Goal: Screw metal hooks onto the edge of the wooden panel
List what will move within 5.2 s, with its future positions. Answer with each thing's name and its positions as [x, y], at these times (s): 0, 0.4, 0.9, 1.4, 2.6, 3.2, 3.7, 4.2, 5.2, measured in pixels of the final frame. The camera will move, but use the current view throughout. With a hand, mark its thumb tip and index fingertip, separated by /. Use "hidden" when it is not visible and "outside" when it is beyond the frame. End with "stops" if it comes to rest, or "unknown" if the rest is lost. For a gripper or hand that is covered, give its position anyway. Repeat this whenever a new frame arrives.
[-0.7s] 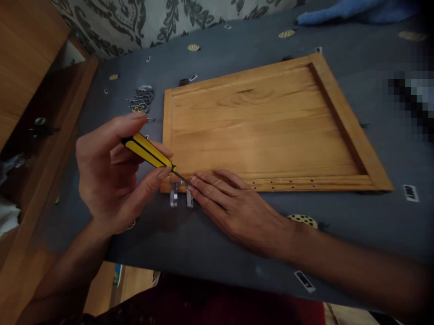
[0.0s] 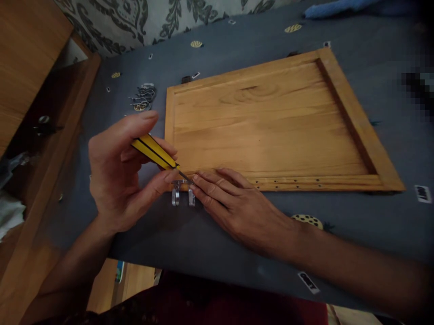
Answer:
yellow and black screwdriver: [160, 156] [156, 153] [157, 155] [157, 154] [160, 160] [155, 159] [162, 166] [159, 162] [200, 152]
left hand: [179, 177]/[154, 127] [176, 171]/[152, 113] [179, 176]/[159, 119] [176, 170]/[156, 120] [180, 175]/[162, 134] [178, 177]/[144, 135] [176, 178]/[160, 132] [176, 176]/[162, 129] [197, 181]/[196, 158]

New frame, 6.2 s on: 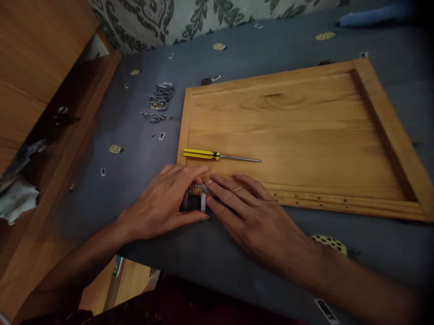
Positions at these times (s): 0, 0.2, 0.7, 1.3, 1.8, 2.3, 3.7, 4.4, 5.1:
yellow and black screwdriver: [212, 155] [212, 155] [212, 155] [212, 155] [212, 155] [212, 156] [160, 156] [178, 166] [200, 161]
left hand: [208, 213]/[210, 170] [207, 214]/[210, 171] [207, 213]/[210, 171] [207, 213]/[210, 171] [199, 200]/[201, 164] [193, 161]/[198, 150] [134, 147]/[144, 123] [167, 163]/[167, 134] [203, 164]/[236, 121]

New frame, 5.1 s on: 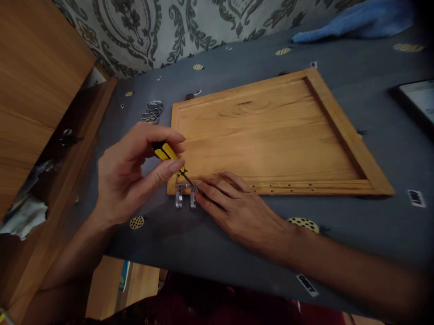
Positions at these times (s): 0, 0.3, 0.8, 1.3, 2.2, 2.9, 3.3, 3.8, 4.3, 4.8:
yellow and black screwdriver: [173, 161] [174, 159] [169, 159] [168, 152] [175, 167] [169, 166] [172, 168] [174, 166] stops
left hand: [180, 164]/[190, 132] [182, 168]/[181, 126] [180, 166]/[178, 124] [188, 151]/[189, 137] [202, 125]/[200, 139] [189, 169]/[177, 165] [181, 177]/[181, 164] [187, 170]/[181, 158] [182, 177]/[192, 137] [183, 174]/[181, 132]

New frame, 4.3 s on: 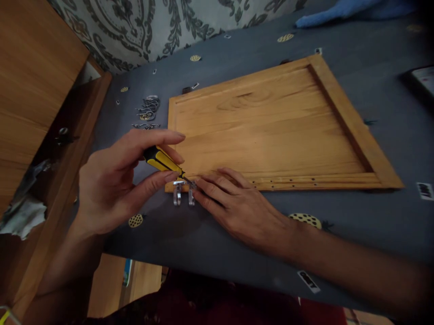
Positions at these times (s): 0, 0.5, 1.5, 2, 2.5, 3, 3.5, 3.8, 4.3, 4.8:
yellow and black screwdriver: [168, 163] [166, 161] [164, 163] [167, 166] [165, 162] [157, 157] [126, 154] [148, 158] [160, 160] hidden
left hand: [178, 175]/[185, 131] [179, 171]/[173, 126] [180, 174]/[180, 138] [176, 176]/[194, 153] [176, 169]/[191, 145] [111, 90]/[172, 157] outside/[144, 142] unknown

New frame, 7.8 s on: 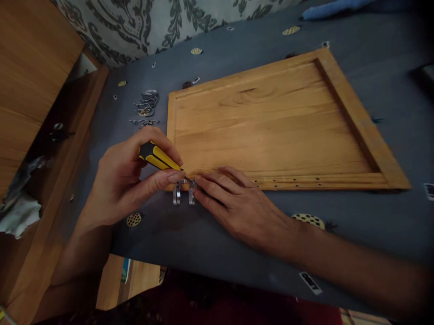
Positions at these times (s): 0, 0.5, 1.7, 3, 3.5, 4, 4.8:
yellow and black screwdriver: [165, 161] [158, 168] [206, 154] stops
small metal screw: hidden hidden hidden [142, 140] [182, 178] [191, 184] [193, 183]
left hand: [183, 173]/[177, 159] [180, 173]/[176, 159] [171, 134]/[178, 132] [140, 141]/[142, 143] [183, 179]/[182, 184] [190, 182]/[189, 189] [192, 183]/[191, 188]

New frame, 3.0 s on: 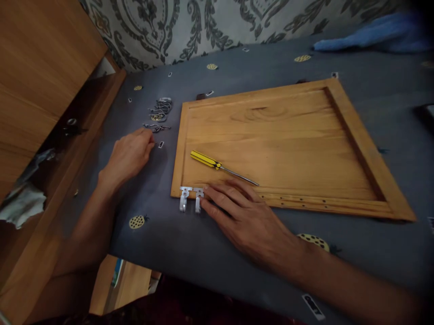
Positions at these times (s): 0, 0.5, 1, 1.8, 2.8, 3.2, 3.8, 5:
small metal screw: [153, 144] [193, 187] [200, 193] [202, 192] [202, 192] [202, 191] hidden [204, 196]
left hand: [152, 144]/[153, 147] [195, 187]/[193, 192] [199, 191]/[198, 198] [201, 192]/[199, 197] [203, 192]/[198, 197] [204, 192]/[198, 193] [204, 191]/[208, 197] [196, 190]/[200, 199]

